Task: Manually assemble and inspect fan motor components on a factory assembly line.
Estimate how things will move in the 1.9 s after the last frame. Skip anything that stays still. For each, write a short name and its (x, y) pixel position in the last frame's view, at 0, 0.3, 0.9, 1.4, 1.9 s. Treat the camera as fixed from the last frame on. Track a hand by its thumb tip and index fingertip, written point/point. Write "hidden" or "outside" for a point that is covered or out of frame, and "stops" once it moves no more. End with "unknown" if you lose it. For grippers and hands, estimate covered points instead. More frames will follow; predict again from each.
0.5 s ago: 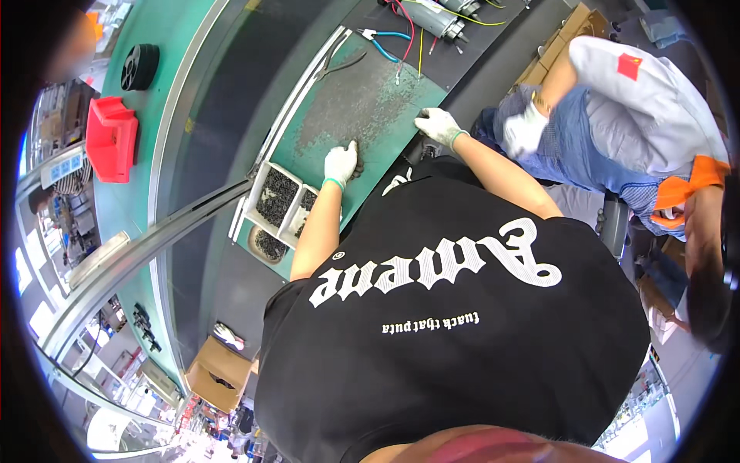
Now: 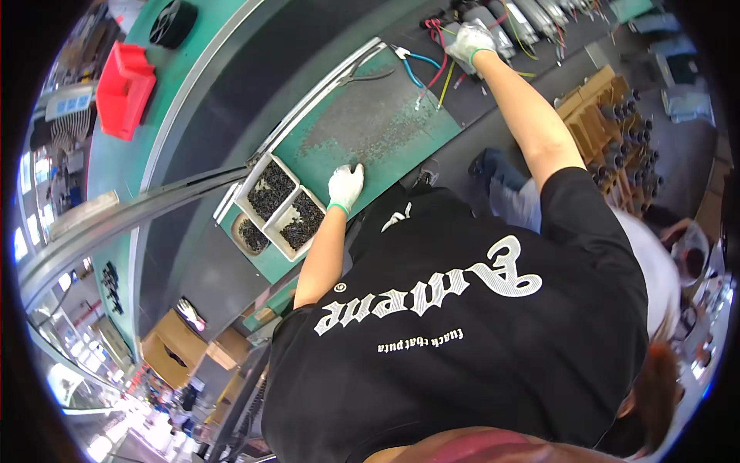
gray cylindrical motor with wires: (461, 49) (474, 50) (367, 143) (360, 147) (365, 129)
left hand: (362, 162)/(352, 170) (369, 161)/(362, 168) (348, 120)/(349, 114) (340, 130)/(330, 143) (342, 129)/(323, 121)
right hand: (448, 48)/(468, 30) (468, 48)/(477, 34) (348, 140)/(365, 115) (345, 128)/(361, 109) (405, 69)/(418, 60)

